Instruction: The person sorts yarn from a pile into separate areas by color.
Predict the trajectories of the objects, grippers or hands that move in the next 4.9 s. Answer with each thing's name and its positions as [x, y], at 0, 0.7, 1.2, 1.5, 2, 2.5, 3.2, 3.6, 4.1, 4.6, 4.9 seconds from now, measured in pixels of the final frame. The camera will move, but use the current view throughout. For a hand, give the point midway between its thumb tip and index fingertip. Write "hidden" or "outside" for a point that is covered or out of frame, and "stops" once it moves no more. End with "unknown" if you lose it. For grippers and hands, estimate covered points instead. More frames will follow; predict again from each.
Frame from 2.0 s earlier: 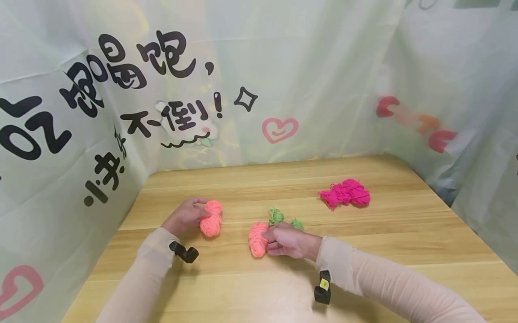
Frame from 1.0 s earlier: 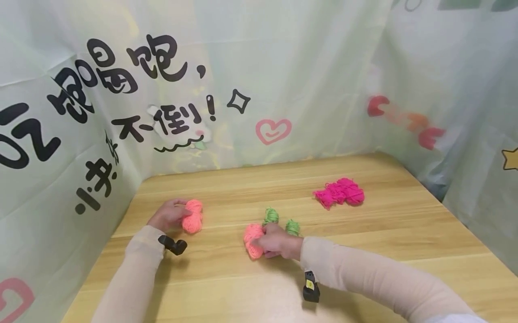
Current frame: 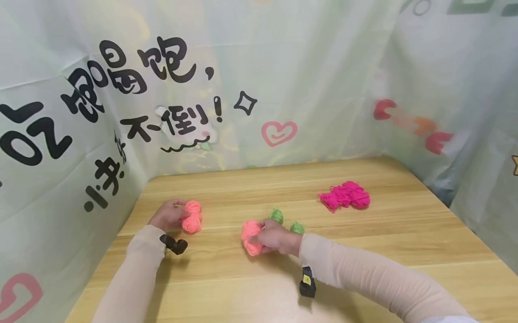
coral yarn skein: [251, 238] [238, 217] [227, 212] [221, 211] [210, 213] stops
green yarn ball with loose strand: [276, 216] [276, 216] [276, 216] [276, 216] [276, 216] [276, 216] [276, 216] [276, 216] [276, 216] [278, 220] [275, 228]
left hand: [191, 211] [193, 210] [193, 210] [193, 211] [192, 210] [192, 210] [199, 198] [232, 199] [266, 213] [286, 217] [283, 226]
right hand: [256, 237] [242, 216] [231, 211] [226, 209] [215, 214] [214, 215] [232, 203] [256, 206] [291, 215] [306, 228] [303, 229]

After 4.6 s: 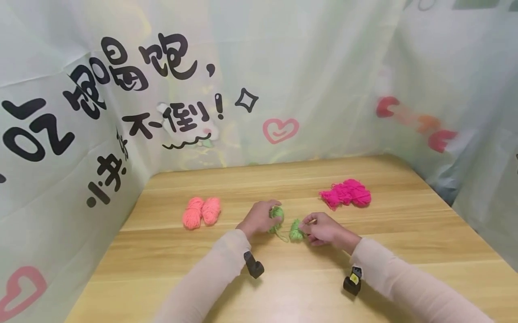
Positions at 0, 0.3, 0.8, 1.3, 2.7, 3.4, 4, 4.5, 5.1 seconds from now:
green yarn ball with loose strand: [277, 217] [273, 226] [264, 233] [262, 235] [262, 236] [263, 235] [264, 235] [266, 234] [267, 225]
small green yarn ball: [297, 231] [297, 231] [297, 233] [296, 227] [291, 207] [289, 203] stops
left hand: [286, 214] [283, 224] [274, 230] [271, 235] [271, 237] [271, 236] [272, 235] [273, 231] [273, 222]
right hand: [306, 226] [303, 227] [303, 232] [300, 224] [295, 205] [294, 201] stops

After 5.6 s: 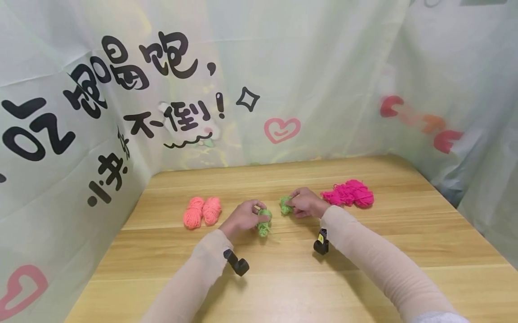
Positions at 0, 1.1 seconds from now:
green yarn ball with loose strand: [264, 223] [270, 211]
left hand: [273, 215] [277, 203]

